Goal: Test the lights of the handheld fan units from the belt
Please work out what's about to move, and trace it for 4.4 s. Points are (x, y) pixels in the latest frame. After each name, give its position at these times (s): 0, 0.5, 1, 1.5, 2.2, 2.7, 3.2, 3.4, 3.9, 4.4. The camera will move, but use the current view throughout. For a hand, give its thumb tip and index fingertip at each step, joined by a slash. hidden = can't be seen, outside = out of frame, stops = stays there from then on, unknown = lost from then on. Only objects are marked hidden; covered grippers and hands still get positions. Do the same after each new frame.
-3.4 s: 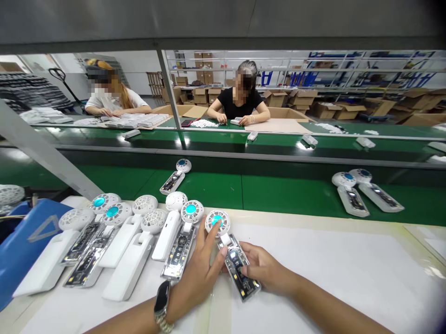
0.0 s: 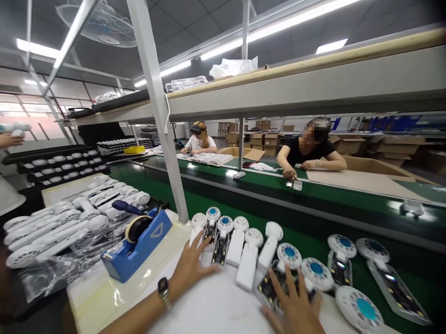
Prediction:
white fan, plain back showing: (197, 229) (207, 205) (207, 205) (207, 205) (207, 205) (207, 205) hidden hidden hidden hidden
white fan with clear handle: (210, 225) (222, 199) stops
white fan with clear handle: (221, 240) (235, 202) stops
white fan, plain back showing: (237, 240) (242, 213) stops
white fan, plain back showing: (249, 259) (247, 223) (247, 219) stops
white fan, plain back showing: (269, 246) (270, 218) stops
white fan with clear handle: (279, 274) (283, 228) stops
white fan with clear handle: (311, 288) (294, 241) (213, 200) stops
white fan with clear handle: (340, 262) (340, 262) (325, 253) (296, 263) (313, 262) (314, 264) (316, 264) (315, 264) (314, 264) (318, 265)
white fan with clear handle: (390, 281) (390, 281) (361, 260) (411, 305) (403, 300) (406, 301) (408, 301) (408, 301) (411, 301) (417, 301)
left hand: (218, 267)/(212, 236) (263, 252)/(262, 241) (323, 246)/(316, 243) (282, 259)/(274, 249) (282, 272)/(278, 252) (285, 269)/(280, 254) (287, 270)/(280, 254) (287, 270)/(280, 254) (285, 270)/(279, 253) (287, 275)/(280, 252)
right hand: (265, 285)/(267, 259) (298, 265)/(297, 242) (335, 251)/(335, 254) (398, 300)/(389, 283) (393, 308)/(378, 285) (395, 307)/(378, 286) (394, 307)/(378, 285) (392, 306)/(380, 284) (392, 307)/(381, 285) (398, 313)/(381, 284)

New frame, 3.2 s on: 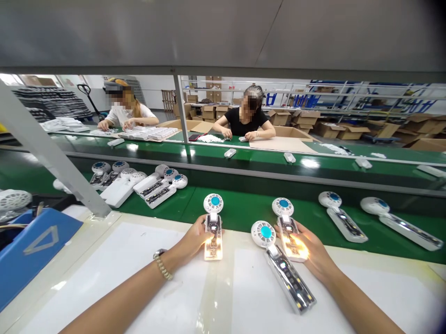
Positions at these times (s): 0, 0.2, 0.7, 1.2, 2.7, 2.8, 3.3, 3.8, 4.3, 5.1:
white fan with clear handle: (213, 227) (213, 228) (215, 227) (216, 228) (212, 231) (212, 231) (200, 201) (25, 183) stops
white fan with clear handle: (289, 230) (289, 230) (290, 230) (291, 230) (290, 243) (291, 243) (286, 210) (251, 212) stops
white fan with clear handle: (342, 217) (342, 217) (342, 217) (342, 217) (342, 217) (342, 217) (342, 217) (235, 205) (176, 245) (197, 236)
white fan with clear handle: (399, 222) (399, 222) (399, 222) (399, 222) (399, 222) (399, 222) (399, 222) (299, 223) (302, 241) (300, 235)
left hand: (219, 233)/(216, 220) (219, 233)/(215, 220) (217, 234)/(215, 220) (218, 238)/(215, 219) (217, 240)/(215, 220) (216, 234)/(215, 219) (207, 185)/(204, 193) (242, 197)/(240, 198) (203, 228)/(202, 219) (203, 237)/(205, 220)
right hand: (290, 230)/(284, 219) (289, 230)/(285, 218) (289, 231)/(286, 218) (291, 234)/(285, 218) (290, 245)/(282, 221) (291, 240)/(283, 223) (272, 195)/(271, 195) (283, 216)/(293, 220) (298, 233)/(292, 228) (299, 234)/(293, 225)

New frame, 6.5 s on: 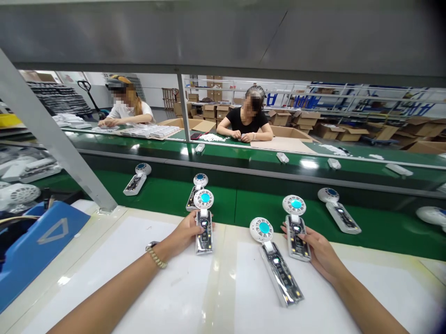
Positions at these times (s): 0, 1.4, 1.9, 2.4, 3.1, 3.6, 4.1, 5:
white fan with clear handle: (203, 223) (193, 228) (190, 232) (194, 228) (201, 224) (203, 223) (201, 224) (217, 210)
white fan with clear handle: (296, 228) hidden hidden hidden (296, 232) (296, 230) (295, 231) (291, 217)
left hand: (207, 230)/(209, 215) (206, 234)/(205, 217) (205, 237)/(203, 218) (205, 235)/(205, 216) (207, 235)/(208, 215) (206, 234)/(209, 214) (207, 234)/(208, 215) (220, 185)/(225, 199)

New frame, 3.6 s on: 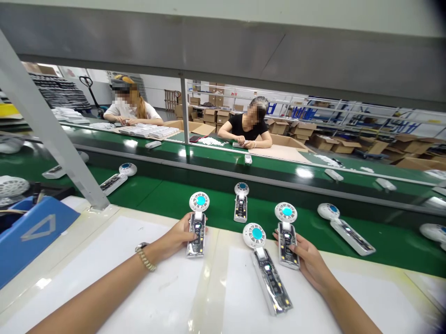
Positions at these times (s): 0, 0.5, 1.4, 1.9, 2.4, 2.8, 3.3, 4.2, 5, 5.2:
white fan with clear handle: (197, 225) (196, 226) (212, 214) (80, 171) stops
white fan with clear handle: (287, 237) (286, 238) (283, 223) (256, 205) stops
white fan with clear handle: (240, 202) (240, 202) (240, 202) (196, 195) (187, 230) (188, 233) stops
white fan with clear handle: (346, 228) (346, 228) (346, 228) (297, 220) (287, 235) (280, 234) (276, 234) stops
left hand: (199, 237)/(203, 218) (200, 237)/(203, 219) (217, 189)/(221, 203) (203, 188)/(201, 191) (189, 227)/(194, 217) (190, 239)/(195, 224) (192, 239)/(196, 226) (194, 237)/(199, 223) (192, 245)/(198, 225) (192, 245)/(198, 225)
right hand: (289, 242)/(283, 230) (290, 242)/(283, 230) (280, 204)/(270, 214) (286, 218)/(299, 222) (284, 232)/(278, 226) (283, 238)/(277, 227) (282, 238)/(276, 226) stops

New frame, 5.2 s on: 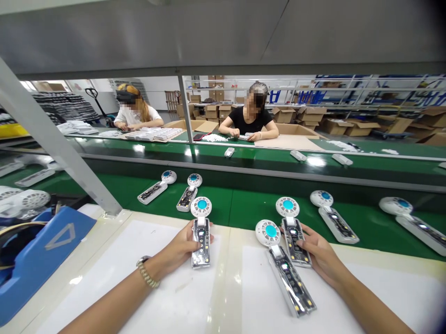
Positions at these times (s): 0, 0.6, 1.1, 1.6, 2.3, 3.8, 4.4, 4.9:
white fan with clear handle: (284, 269) (284, 269) (284, 269) (284, 269) (287, 259) (218, 236) stops
white fan with clear handle: (201, 233) (201, 233) (201, 236) (190, 197) (14, 179) stops
white fan with clear handle: (293, 233) (294, 232) (326, 242) (392, 247) stops
white fan with clear handle: (333, 217) (333, 217) (333, 217) (318, 208) (301, 198) (278, 238) stops
left hand: (203, 246)/(208, 225) (203, 246)/(209, 224) (201, 237)/(207, 225) (204, 191)/(199, 192) (306, 267)/(276, 236) (221, 242)/(221, 225) stops
right hand: (297, 237)/(292, 221) (296, 237)/(290, 219) (306, 228)/(295, 224) (315, 194)/(314, 196) (292, 210)/(296, 206) (280, 241)/(275, 224) stops

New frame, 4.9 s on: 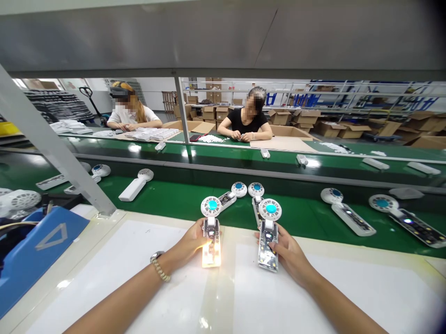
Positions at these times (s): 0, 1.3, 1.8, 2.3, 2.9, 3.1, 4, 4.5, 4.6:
white fan with clear handle: (211, 233) (212, 232) (211, 232) (207, 216) (201, 195) stops
white fan with clear handle: (268, 236) (268, 235) (270, 237) (248, 201) (231, 197) stops
white fan with clear handle: (257, 201) (257, 201) (257, 201) (257, 201) (187, 200) (208, 222) (217, 237) stops
white fan with clear handle: (347, 212) (347, 212) (347, 212) (347, 212) (262, 218) (246, 220) (244, 233) stops
right hand: (271, 239)/(268, 222) (271, 243)/(268, 222) (273, 240)/(267, 224) (259, 186)/(252, 193) (258, 217)/(260, 220) (246, 225)/(244, 222) (245, 238)/(245, 222) stops

